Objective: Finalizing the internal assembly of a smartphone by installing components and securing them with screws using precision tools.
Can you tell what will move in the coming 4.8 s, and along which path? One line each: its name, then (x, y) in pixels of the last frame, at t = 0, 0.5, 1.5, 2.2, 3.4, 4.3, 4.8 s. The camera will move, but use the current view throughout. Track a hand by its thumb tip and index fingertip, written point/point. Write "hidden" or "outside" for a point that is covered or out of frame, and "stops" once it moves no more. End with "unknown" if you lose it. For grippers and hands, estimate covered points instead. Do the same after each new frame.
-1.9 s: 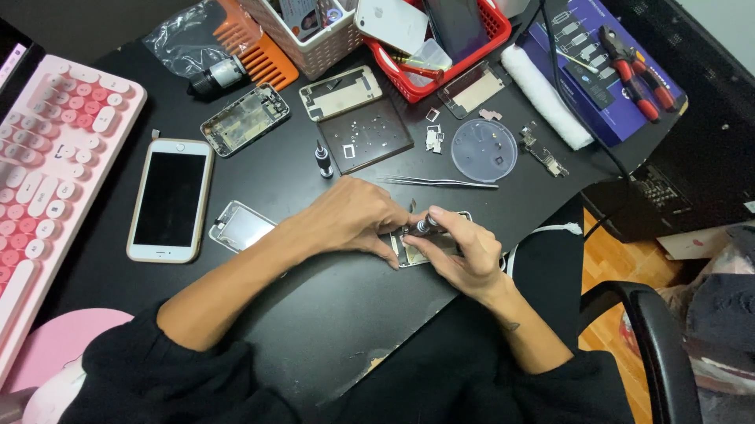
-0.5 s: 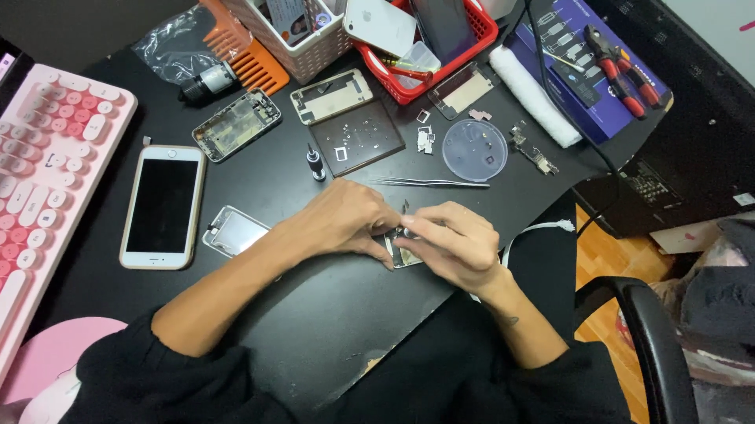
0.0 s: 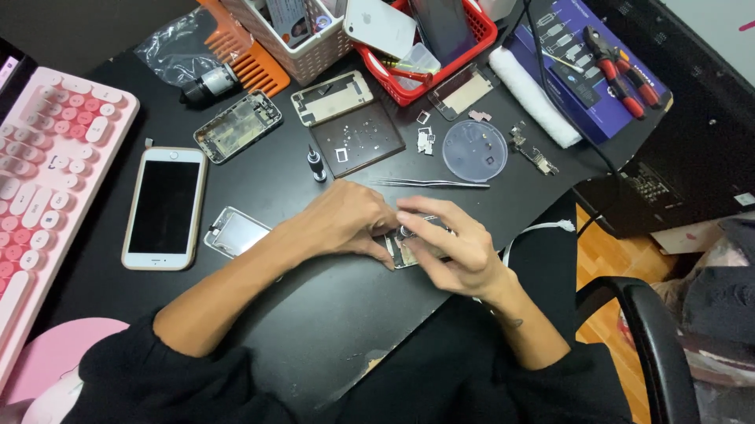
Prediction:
silver precision screwdriver: (407, 230) (406, 228) (406, 230) (404, 231) (402, 232) (462, 207) (499, 184)
open smartphone chassis with logic board: (422, 243) (422, 243) (422, 243) (422, 243) (422, 243) (431, 240) (438, 239)
left hand: (394, 268)/(368, 237) (392, 268)/(369, 238) (394, 269)/(371, 237) (392, 269)/(369, 239) (391, 268)/(369, 239) (409, 283)/(379, 237) (422, 269)/(427, 200)
right hand: (402, 234)/(395, 220) (405, 231)/(400, 215) (407, 233)/(402, 218) (406, 235)/(400, 220) (405, 236)/(397, 226) (452, 214)/(493, 165) (509, 172)/(518, 146)

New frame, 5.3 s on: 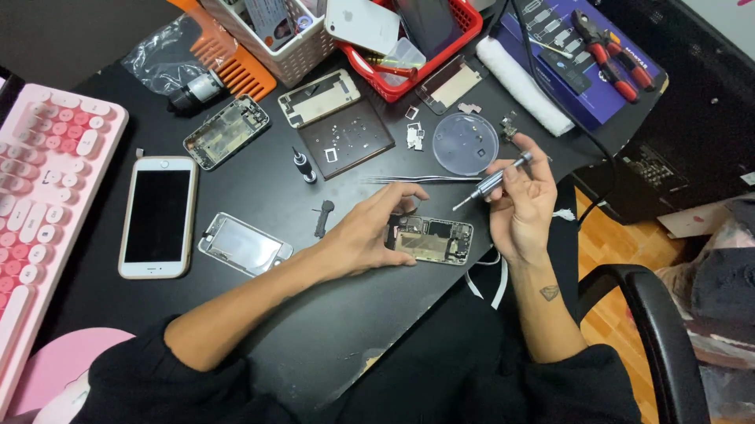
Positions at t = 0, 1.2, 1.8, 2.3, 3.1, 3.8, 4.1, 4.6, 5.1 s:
silver precision screwdriver: (492, 181) (512, 81) stops
silver precision screwdriver: (303, 166) (303, 166) (303, 166) (303, 166) (302, 161) (542, 117) (539, 120) (531, 135) (503, 155)
left hand: (410, 266)/(426, 198) (419, 272)/(424, 202) (420, 271)/(424, 203) (420, 272)/(424, 203) (419, 266)/(408, 211) (423, 269)/(425, 197) stops
right hand: (508, 167)/(515, 141) (509, 82)/(520, 64) (505, 85)/(520, 63) (537, 77)/(570, 47) (293, 178)/(290, 159) (543, 122)/(555, 114) (542, 121)/(543, 113) (521, 130)/(528, 124) (482, 155)/(490, 147)

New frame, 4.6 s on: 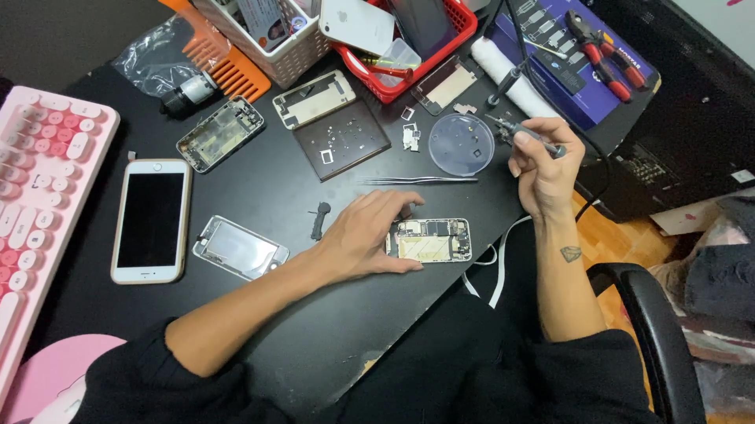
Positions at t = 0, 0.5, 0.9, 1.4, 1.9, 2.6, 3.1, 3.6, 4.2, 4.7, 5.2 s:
silver precision screwdriver: (527, 135) (500, 156) (492, 159) (494, 182) (469, 221) (467, 223) (462, 225) (454, 241) (453, 230) (441, 222) (460, 214)
left hand: (422, 269)/(422, 200) (422, 268)/(422, 200) (423, 268)/(422, 200) (419, 230)/(412, 198) (416, 233)/(409, 223) (411, 230)/(414, 228) (407, 230)/(407, 229) (405, 235)/(406, 232) (408, 230)/(408, 231) (413, 231)/(409, 232) (429, 256)/(413, 221)
right hand: (517, 131)/(524, 124) (479, 155)/(486, 147) (474, 155)/(479, 148) (478, 185)/(483, 172) (450, 229)/(456, 217) (449, 230)/(454, 219) (443, 229)/(448, 220) (433, 235)/(427, 230) (441, 237)/(438, 217) (423, 236)/(450, 197) (446, 230)/(480, 182)

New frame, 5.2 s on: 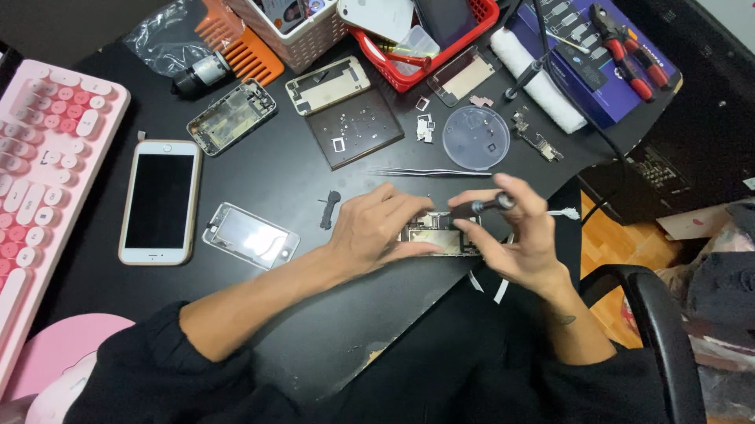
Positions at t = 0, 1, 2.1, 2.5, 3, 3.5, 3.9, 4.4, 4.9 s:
silver precision screwdriver: (474, 208) (466, 215) (461, 222) stops
left hand: (440, 250)/(425, 215) (437, 256)/(437, 225) (438, 258)/(428, 233) (436, 256)/(426, 234) (436, 257)/(421, 237) (436, 258)/(428, 232) (437, 258)/(422, 235) stops
right hand: (459, 224)/(497, 177) (458, 227)/(484, 192) (454, 229)/(473, 208) (453, 226)/(483, 206) (450, 230)/(475, 205) (453, 229)/(471, 207) (449, 229)/(469, 213) (451, 228)/(473, 215) (450, 235)/(474, 218)

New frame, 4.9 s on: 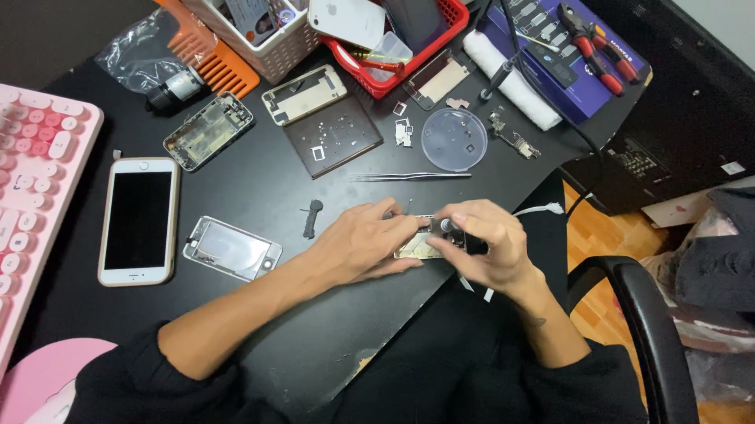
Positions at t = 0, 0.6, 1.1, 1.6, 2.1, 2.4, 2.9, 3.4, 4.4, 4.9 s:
silver precision screwdriver: (441, 225) (438, 227) (439, 227) (440, 228) (439, 228) (440, 228) (444, 228) (512, 136) (495, 134) (512, 145)
right hand: (430, 237)/(452, 220) (431, 233)/(440, 219) (431, 231)/(444, 220) (427, 244)/(443, 225) (437, 235)/(440, 222) (439, 235)/(444, 222) (433, 237)/(450, 221) (502, 136)/(522, 126) (487, 135)/(499, 122) (515, 137)/(523, 129)

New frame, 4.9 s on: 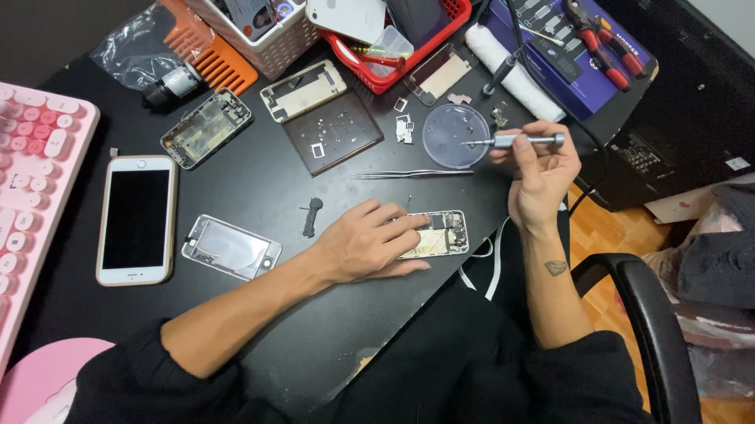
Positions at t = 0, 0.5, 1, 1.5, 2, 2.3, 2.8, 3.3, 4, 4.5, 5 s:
silver precision screwdriver: (516, 141) (484, 178) (465, 200) (502, 165) (492, 149) (489, 149) (487, 151) (492, 150) stops
left hand: (428, 261)/(405, 244) (418, 231)/(405, 222) (412, 226)/(408, 213) (410, 210)/(410, 209) (434, 133)/(430, 143) (428, 135)/(424, 148) (429, 129)/(431, 132) (433, 148)/(444, 130) (436, 151)/(453, 119) (442, 148)/(459, 119) (444, 145)/(456, 127)
right hand: (519, 133)/(527, 125) (486, 173)/(494, 163) (460, 199)/(472, 189) (505, 159)/(513, 158) (487, 144)/(499, 141) (482, 144)/(495, 141) (480, 146)/(492, 141) (488, 144)/(501, 141) (496, 142)/(508, 143) stops

